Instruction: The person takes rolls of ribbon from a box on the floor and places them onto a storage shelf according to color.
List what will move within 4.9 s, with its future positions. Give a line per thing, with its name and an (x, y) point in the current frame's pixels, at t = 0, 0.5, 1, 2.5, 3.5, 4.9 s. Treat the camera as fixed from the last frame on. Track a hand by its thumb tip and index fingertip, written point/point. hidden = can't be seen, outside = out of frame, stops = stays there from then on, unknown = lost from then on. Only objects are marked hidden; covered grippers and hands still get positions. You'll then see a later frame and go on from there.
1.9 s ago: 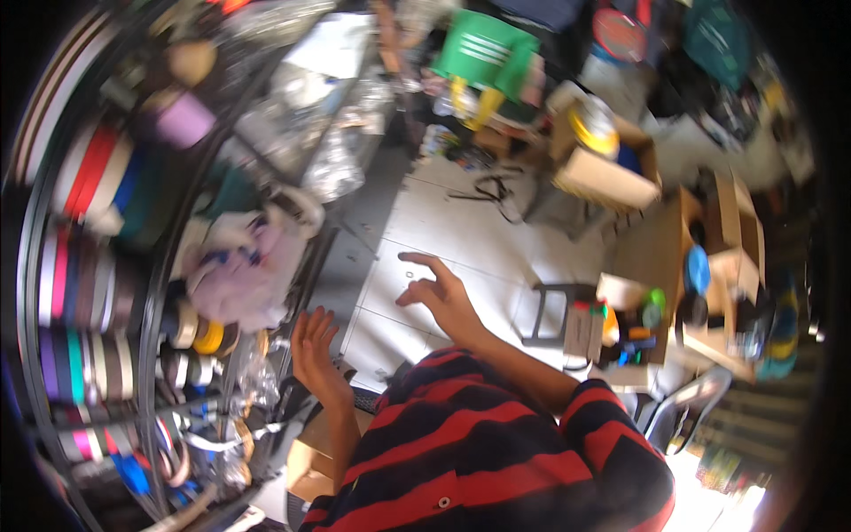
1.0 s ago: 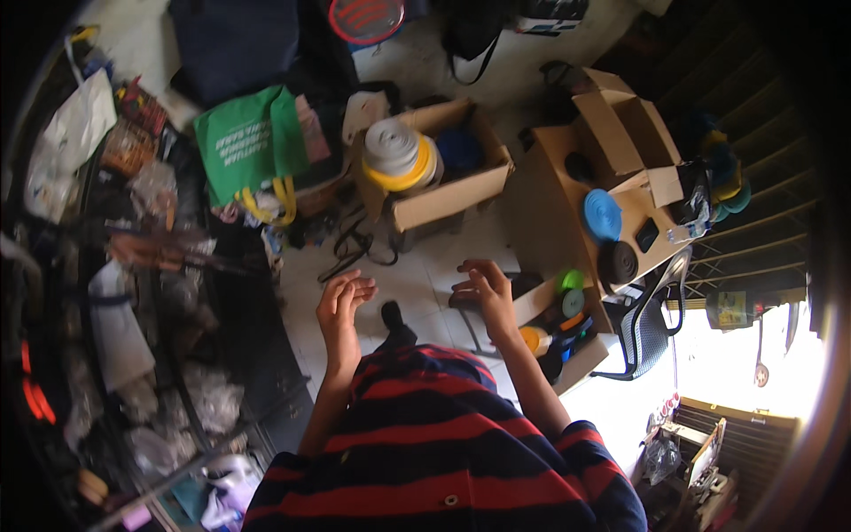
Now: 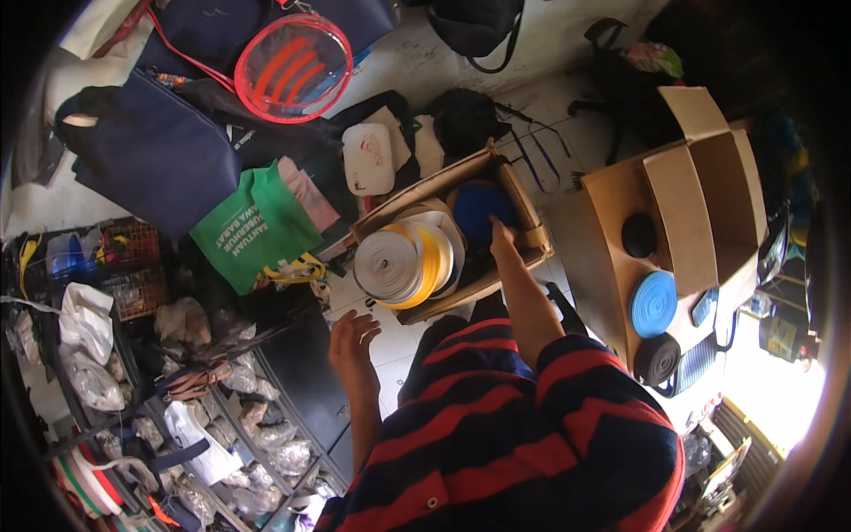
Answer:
stack of blue ribbon rolls: (480, 209) (471, 207) (366, 232) outside outside outside
left hand: (350, 325)/(355, 312) (359, 286)/(366, 273) (355, 273)/(320, 249) outside outside outside
right hand: (488, 214)/(501, 225) (478, 208)/(504, 194) (408, 212)/(408, 188) (322, 528)/(300, 517) outside outside

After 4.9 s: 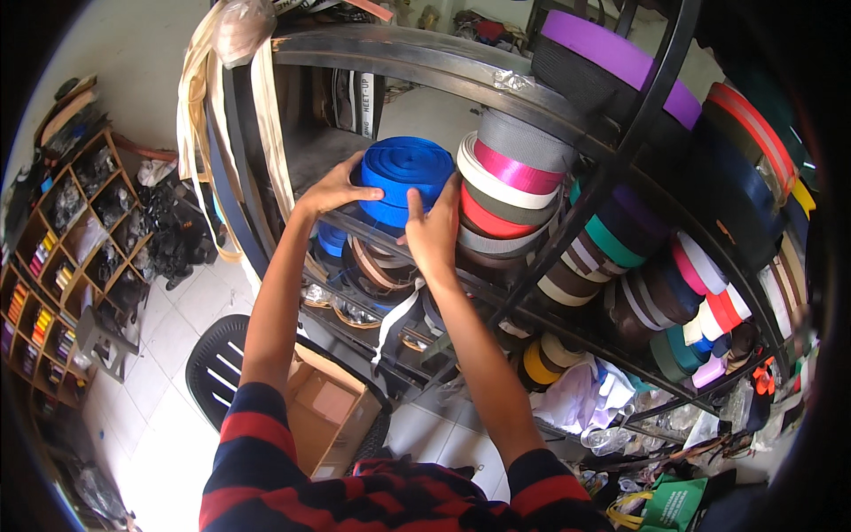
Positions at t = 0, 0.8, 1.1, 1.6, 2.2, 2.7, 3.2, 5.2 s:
stack of blue ribbon rolls: (406, 180) (418, 203) stops
left hand: (383, 198)/(376, 154) (360, 210)/(351, 176) (511, 405)/(515, 375) outside outside outside outside unknown
right hand: (415, 193)/(454, 167) (501, 420)/(514, 397) (575, 508)/(591, 499) outside outside outside outside unknown

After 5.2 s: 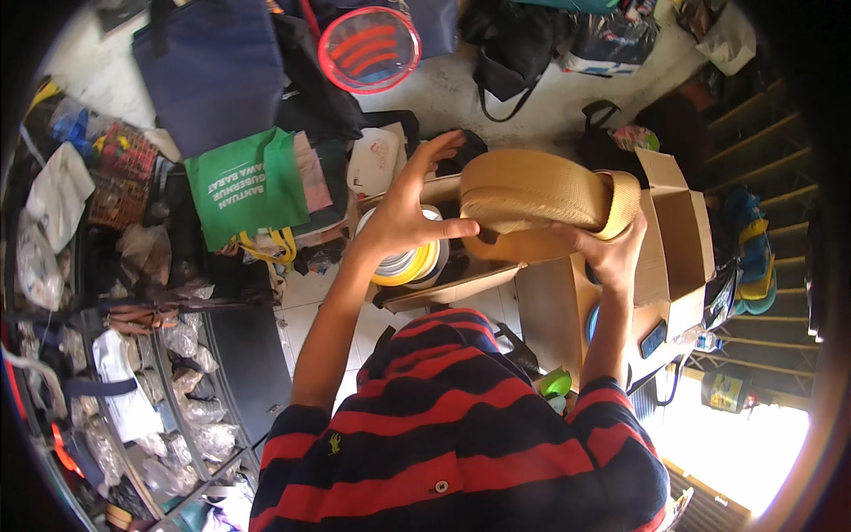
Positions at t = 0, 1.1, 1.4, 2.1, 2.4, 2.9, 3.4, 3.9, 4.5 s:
large tan ribbon roll: (539, 202) (161, 479) (153, 453) (162, 417) (152, 416) (172, 433) (176, 424) (200, 430) (168, 408)
left hand: (476, 222)/(460, 141) (162, 529)/(141, 521) (146, 511)/(134, 509) (148, 482)/(133, 464) (145, 493)/(129, 468) (147, 478)/(133, 464) (153, 480)/(147, 460) (160, 466)/(153, 447) (147, 473)/(136, 458)
right hand: (556, 232)/(587, 182) (163, 505)/(120, 472) (151, 477)/(123, 459) (149, 443)/(130, 414) (145, 437)/(125, 406) (157, 463)/(123, 434) (157, 451)/(140, 432) (180, 456)/(163, 436) (158, 428)/(135, 390)

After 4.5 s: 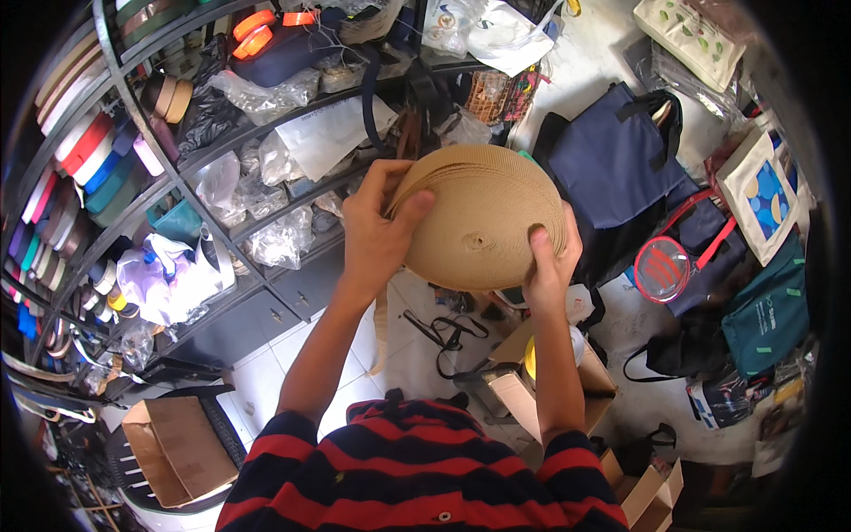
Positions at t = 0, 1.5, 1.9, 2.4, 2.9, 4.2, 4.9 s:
large tan ribbon roll: (477, 219) (584, 267) (565, 274) (573, 281) (594, 285) (344, 255) (253, 238)
left hand: (430, 189)/(415, 167) (554, 281)/(534, 242) (538, 252)/(526, 219) (550, 261)/(533, 234) (575, 264)/(560, 240) (314, 230)/(301, 208) (185, 277)/(191, 252)
right hand: (529, 227)/(537, 195) (625, 292)/(603, 265) (605, 266)/(590, 229) (599, 266)/(591, 240) (622, 267)/(617, 253) (371, 229)/(371, 205) (321, 202)/(304, 195)

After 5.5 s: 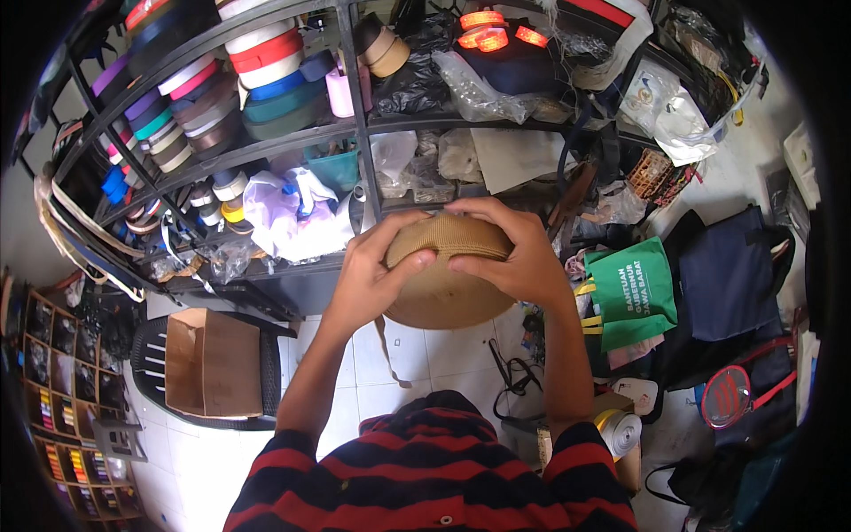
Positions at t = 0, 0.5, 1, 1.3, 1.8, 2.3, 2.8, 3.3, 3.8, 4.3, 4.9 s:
large tan ribbon roll: (448, 270) (444, 300) (439, 304) (464, 293) (455, 292) (445, 283) (432, 316) (443, 298) (417, 308) (436, 329) (432, 340)
right hand: (456, 269)/(453, 208) (476, 284)/(472, 239) (474, 284)/(470, 243) (492, 282)/(497, 236) (482, 280)/(496, 237) (499, 282)/(517, 246) (455, 301)/(465, 269) (496, 293)/(504, 264) (483, 310)/(478, 282) (479, 312)/(478, 293) (466, 322)/(463, 303)

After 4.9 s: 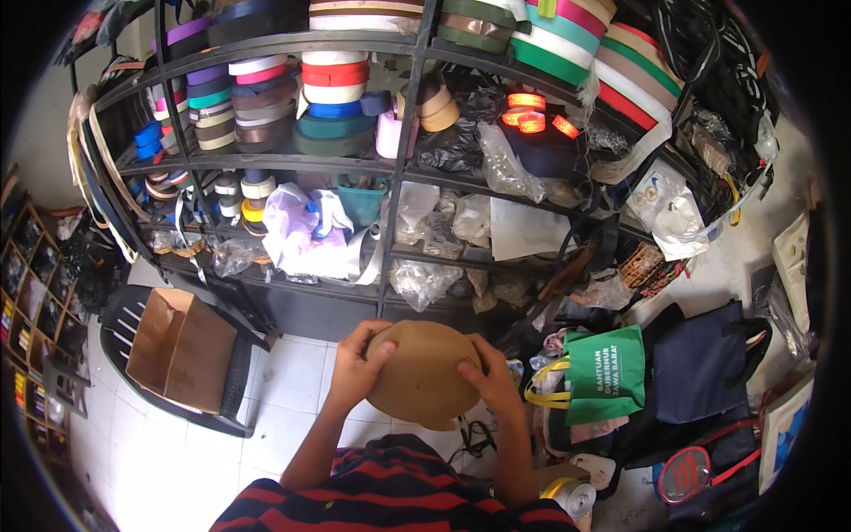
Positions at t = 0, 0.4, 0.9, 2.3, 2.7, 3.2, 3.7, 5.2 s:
large tan ribbon roll: (423, 374) (427, 366) (426, 363) (386, 377) (426, 374) (419, 362) (362, 296) (139, 265)
left hand: (389, 340)/(389, 328) (385, 343)/(386, 332) (381, 342)/(384, 333) (352, 348)/(354, 342) (381, 331)/(388, 301) (323, 129)/(335, 90) (237, 125)/(263, 81) (110, 294)/(111, 287)
right hand: (458, 363)/(457, 347) (464, 357)/(464, 347) (476, 358)/(473, 345) (422, 371)/(424, 334) (460, 367)/(459, 335) (461, 352)/(461, 321) (393, 281)/(383, 255) (166, 246)/(183, 238)

